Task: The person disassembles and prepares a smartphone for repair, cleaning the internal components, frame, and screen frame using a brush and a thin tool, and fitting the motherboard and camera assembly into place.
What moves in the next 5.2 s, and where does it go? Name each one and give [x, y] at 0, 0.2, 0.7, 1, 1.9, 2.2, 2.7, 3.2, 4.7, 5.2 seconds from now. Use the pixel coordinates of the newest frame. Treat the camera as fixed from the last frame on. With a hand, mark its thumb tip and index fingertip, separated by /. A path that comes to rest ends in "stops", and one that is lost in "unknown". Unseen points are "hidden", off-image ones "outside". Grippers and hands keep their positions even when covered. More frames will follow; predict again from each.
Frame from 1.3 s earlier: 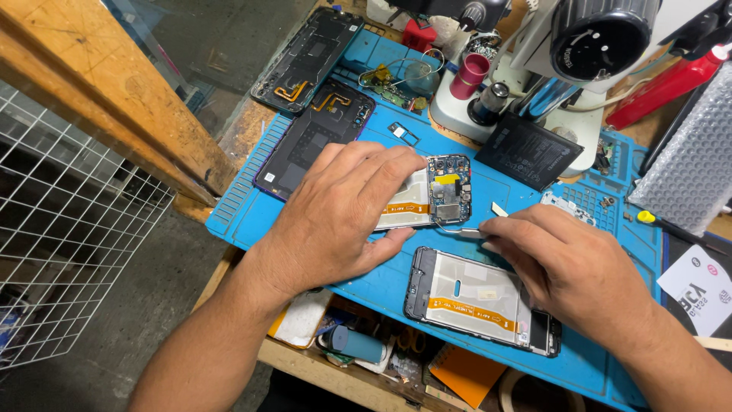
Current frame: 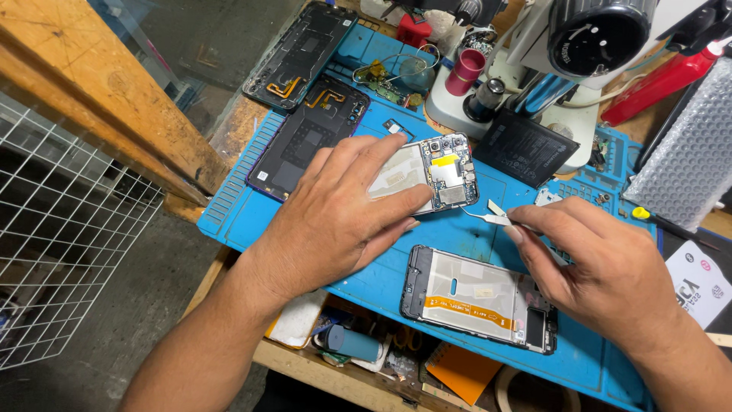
phone frame with motherboard and yellow tape: [397, 183] [396, 180] [396, 175] [398, 177] [398, 181] [399, 181] [400, 184] [398, 189] [479, 263] [445, 235]
thin metal pry tool with curved blade: [503, 221] [501, 220] [506, 216] [506, 219] [504, 222] [509, 225] [537, 233] [530, 238] stops
metal tweezers: hidden hidden hidden hidden hidden hidden hidden [535, 216] [599, 210] [590, 200]
left hand: [411, 228]/[426, 192] [412, 226]/[426, 193] [407, 221]/[426, 187] [402, 215]/[426, 188] [410, 229]/[428, 190] [410, 228]/[427, 191] [408, 235]/[429, 195] [406, 241]/[427, 203] [478, 179]/[545, 175] [406, 146]/[502, 153]
right hand: [514, 239]/[517, 218] [513, 237]/[515, 215] [510, 234]/[519, 211] [508, 234]/[520, 214] [505, 240]/[515, 218] [505, 237]/[516, 217] [530, 242]/[549, 222] [538, 226]/[548, 219] [555, 244]/[540, 197] [594, 213]/[591, 184]

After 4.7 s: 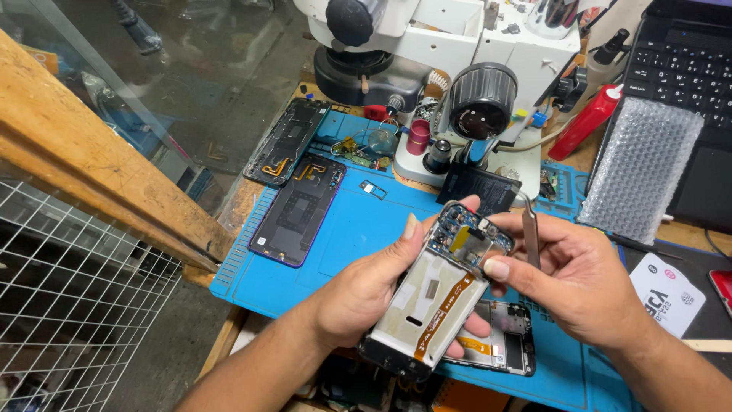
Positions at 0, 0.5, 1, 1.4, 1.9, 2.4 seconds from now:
phone frame with motherboard and yellow tape: [436, 291] [402, 270] stops
metal tweezers: [531, 232] [510, 226] [492, 221] [483, 226] stops
left hand: [411, 221]/[473, 210] [359, 202]/[438, 197] [363, 205]/[430, 184] [363, 205]/[429, 186] stops
right hand: [500, 266]/[484, 227] [516, 235]/[507, 212] [508, 242]/[493, 203] [502, 246]/[483, 210] stops

